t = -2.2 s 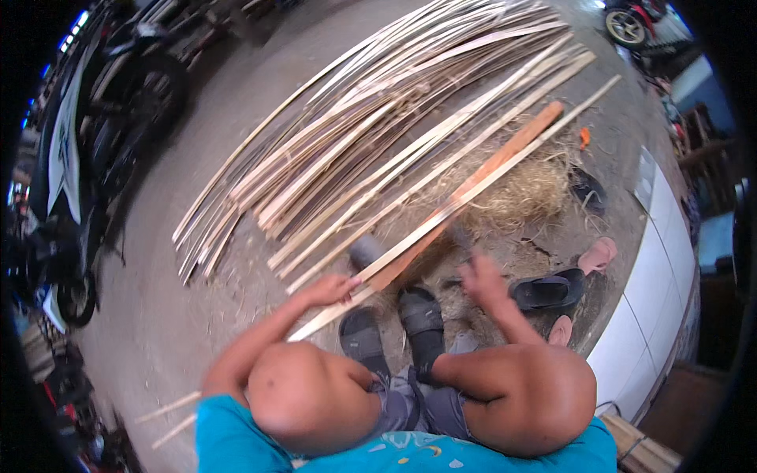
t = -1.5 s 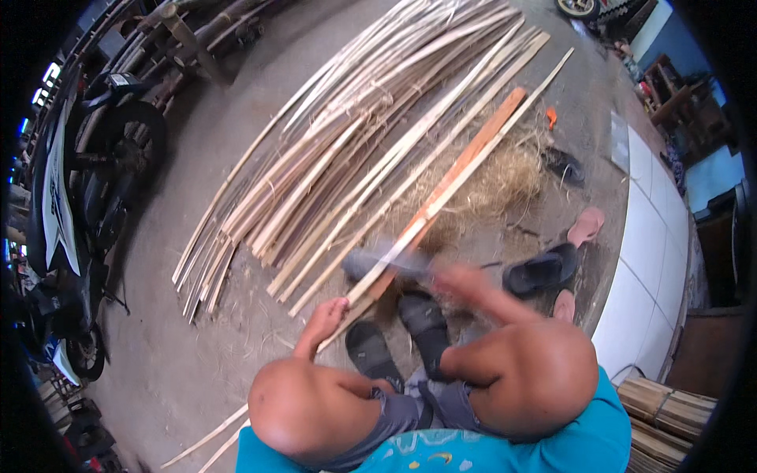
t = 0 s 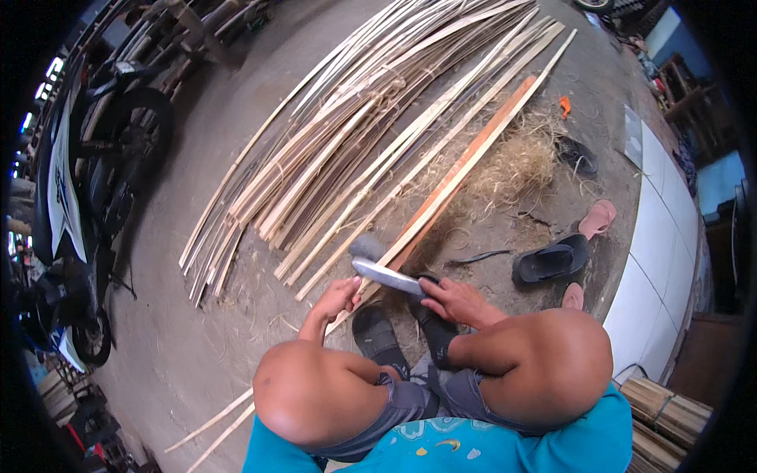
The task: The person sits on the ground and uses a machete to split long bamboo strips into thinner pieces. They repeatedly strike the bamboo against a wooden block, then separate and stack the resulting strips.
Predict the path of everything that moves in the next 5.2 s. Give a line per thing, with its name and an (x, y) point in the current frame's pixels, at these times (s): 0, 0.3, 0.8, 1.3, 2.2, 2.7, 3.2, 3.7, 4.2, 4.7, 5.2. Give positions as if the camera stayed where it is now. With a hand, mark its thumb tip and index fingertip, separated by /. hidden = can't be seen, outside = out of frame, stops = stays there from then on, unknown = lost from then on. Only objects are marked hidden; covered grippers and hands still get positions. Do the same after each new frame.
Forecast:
machete: (396, 280) (477, 209) (421, 235) (410, 254) (424, 241) (391, 283) (499, 186) (511, 176) (399, 262) (467, 201) (473, 193)
long pale bamboo strip: (428, 215) (429, 208) (411, 228) (413, 232) (406, 235) (403, 238) (384, 263) (383, 260) (391, 259) (370, 276) (363, 284)
left hand: (357, 276)/(361, 291) (364, 281)/(361, 288) (351, 312)/(350, 318) (340, 315)/(336, 334) (353, 304)/(346, 311) (354, 296)/(355, 314) (340, 317)/(338, 330) (339, 318)/(337, 332) (353, 303)/(352, 321) (331, 324)/(330, 339) (324, 324)/(325, 337)
right hand: (443, 278)/(444, 267) (488, 226)/(490, 220) (456, 253)/(459, 236) (463, 257)/(462, 245) (453, 261)/(453, 244) (455, 253)/(456, 240) (465, 238)/(468, 227) (515, 200)/(519, 196) (450, 256)/(448, 237) (480, 222)/(481, 207) (486, 223)/(490, 212)

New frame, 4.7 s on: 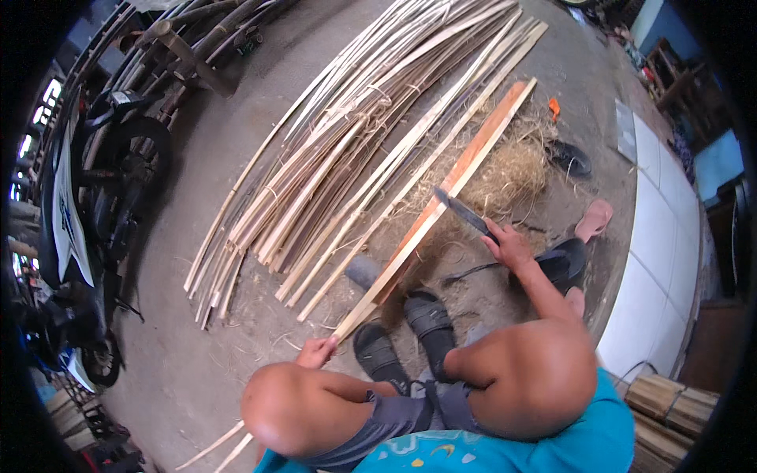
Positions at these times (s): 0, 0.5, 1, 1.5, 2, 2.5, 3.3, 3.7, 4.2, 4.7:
machete: (466, 214) (472, 206) (452, 223) (393, 295) (386, 296) (436, 249) (460, 214) (488, 198) (500, 192) (412, 268)
long pale bamboo strip: (373, 292) (367, 300) (371, 300) (368, 305) (366, 311) (355, 322) (359, 319) (341, 334) (358, 317) (360, 316)
left hand: (335, 339)/(334, 354) (329, 340)/(331, 352) (356, 313)/(360, 327) (367, 310)/(359, 314) (365, 307)/(364, 323) (344, 330)/(343, 349) (349, 324)/(350, 343) (329, 344)/(329, 355) (356, 318)/(359, 330) (353, 315)/(357, 330)
right hand: (480, 234)/(481, 220) (486, 236)/(490, 224) (477, 243)/(478, 233) (437, 296)/(435, 279) (426, 309)/(424, 293) (452, 274)/(452, 257) (474, 239)/(477, 225) (494, 230)/(499, 217) (507, 220)/(512, 212) (454, 268)/(453, 248)

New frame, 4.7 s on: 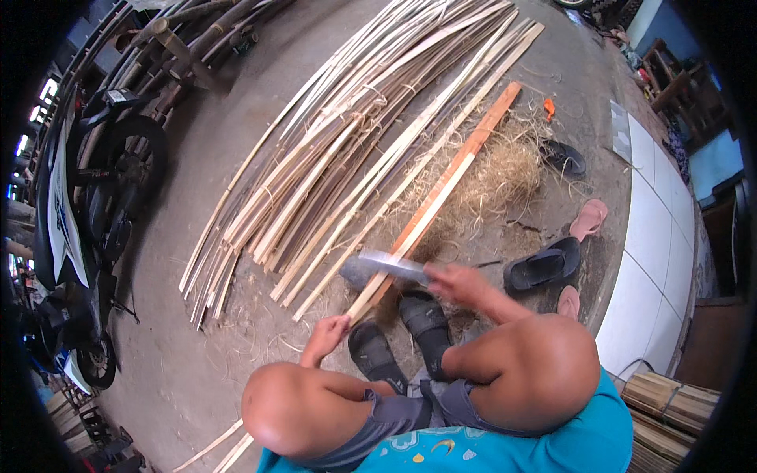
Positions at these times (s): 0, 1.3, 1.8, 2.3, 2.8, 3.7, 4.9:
machete: (400, 267) (416, 241) (386, 290) (431, 233) (391, 284) (391, 285) (426, 240)
long pale bamboo strip: (350, 317) (332, 339) (334, 341) (333, 334) (335, 334) (338, 336) (318, 342)
left hand: (344, 316)/(348, 331) (333, 338)/(337, 354) (349, 306)/(353, 320) (344, 320)/(346, 333) (346, 312)/(348, 326) (350, 316)/(353, 337) (316, 338)/(320, 351)
right hand: (442, 267)/(440, 246) (433, 286)/(432, 265) (430, 284)/(427, 263) (446, 268)/(444, 250) (430, 295)/(431, 278) (434, 293)/(432, 276) (440, 263)/(443, 248)

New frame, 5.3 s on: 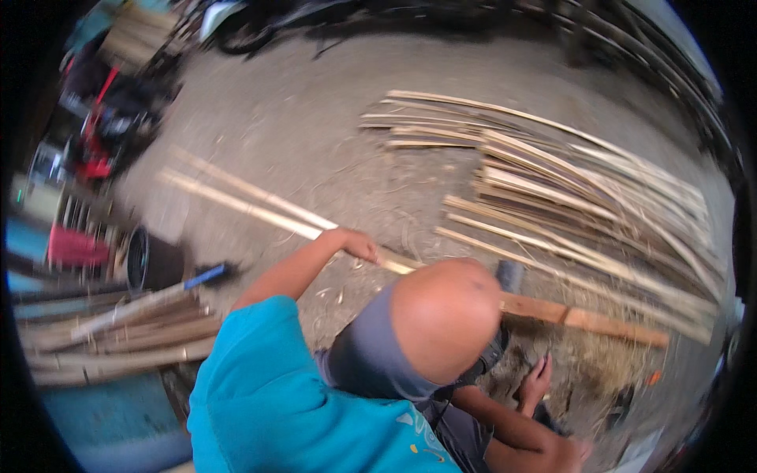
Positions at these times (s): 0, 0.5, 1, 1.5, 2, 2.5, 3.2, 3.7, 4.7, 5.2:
machete: (544, 367) (559, 344) hidden hidden hidden hidden hidden hidden (563, 322) (563, 322)
small bunch of bamboo strips: (310, 220) (310, 220) (303, 231) (345, 243) (409, 256) (382, 280) (390, 286) (401, 287) (415, 268) (406, 279)
left hand: (382, 264)/(373, 261) (341, 222)/(317, 234) (328, 224)/(322, 233) (393, 228)/(389, 230) (395, 278)/(401, 279) (288, 242)/(293, 243) (302, 250)/(302, 252) (321, 234)/(329, 239) (327, 213)/(347, 209) (323, 220)/(346, 212)
right hand: (544, 360)/(551, 353) (546, 369)/(556, 360) (594, 367)/(600, 357) (582, 285)/(592, 250) (554, 306)/(565, 291) (629, 349)/(635, 345) (619, 356)/(623, 355) (620, 356)/(627, 359) (602, 374)/(613, 363) (598, 366)/(611, 365)

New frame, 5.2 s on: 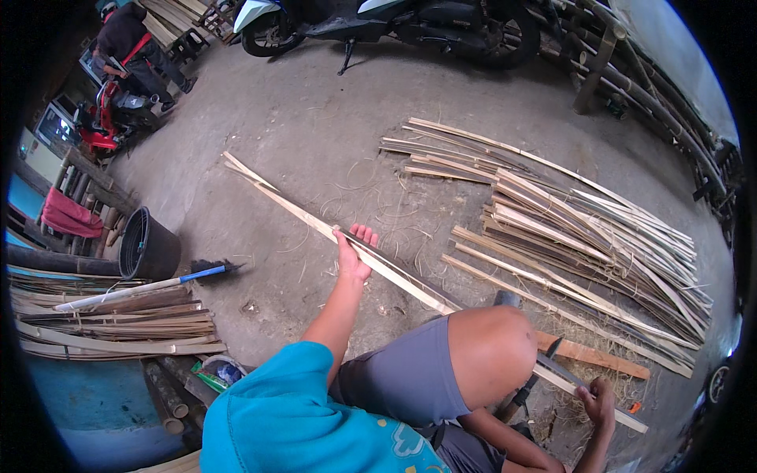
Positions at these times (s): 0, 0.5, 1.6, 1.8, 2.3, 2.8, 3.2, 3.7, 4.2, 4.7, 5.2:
small bunch of bamboo strips: (426, 294) (430, 295) (447, 282) (448, 283) (448, 281) (449, 287) (445, 282) (468, 274) (528, 304) (544, 339) (602, 316)
left hand: (333, 230)/(356, 225) (340, 238)/(365, 229) (397, 229)/(421, 247) (394, 228)/(421, 239) (403, 231)/(420, 238) (395, 237)/(411, 250) (395, 222)/(417, 244) (435, 234)/(448, 252) (400, 246)/(410, 226) (413, 268)/(404, 251) (468, 258)/(446, 251)
right hand: (581, 390)/(593, 391) (576, 378)/(587, 385) (528, 358)/(532, 334) (521, 362)/(521, 345) (518, 365)/(520, 355) (524, 359)/(530, 354) (517, 365)/(520, 346) (539, 352)/(550, 345) (602, 360)/(614, 355) (582, 386)/(601, 383) (637, 342)/(654, 348)

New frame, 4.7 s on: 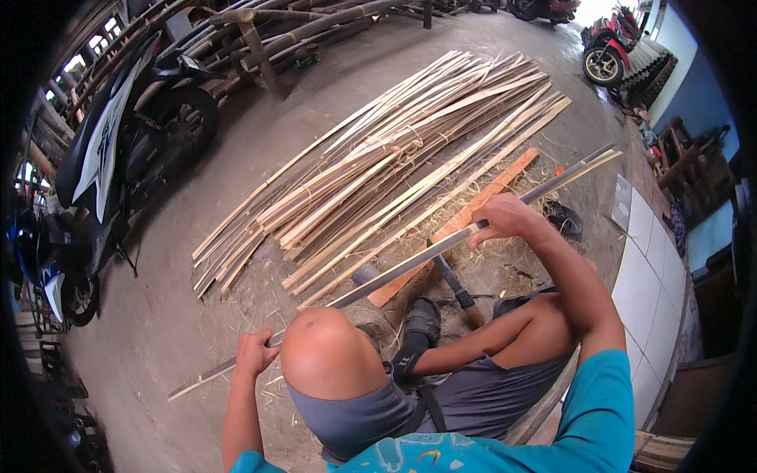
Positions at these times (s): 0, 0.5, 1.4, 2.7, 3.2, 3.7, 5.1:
small bunch of bamboo strips: (402, 268) (408, 203) (436, 247) (427, 240) (431, 227) (436, 228) (460, 221)
left hand: (285, 344)/(269, 342) (295, 299)/(282, 313) (303, 348)/(299, 327) (352, 315)/(334, 302) (281, 290)/(281, 284) (327, 303)/(318, 305) (362, 291)/(359, 310)
right hand: (473, 247)/(488, 221) (453, 176)/(477, 155) (479, 200)/(467, 211) (370, 287)/(389, 267) (365, 271)/(368, 264) (352, 294)/(350, 282) (406, 258)/(405, 256)

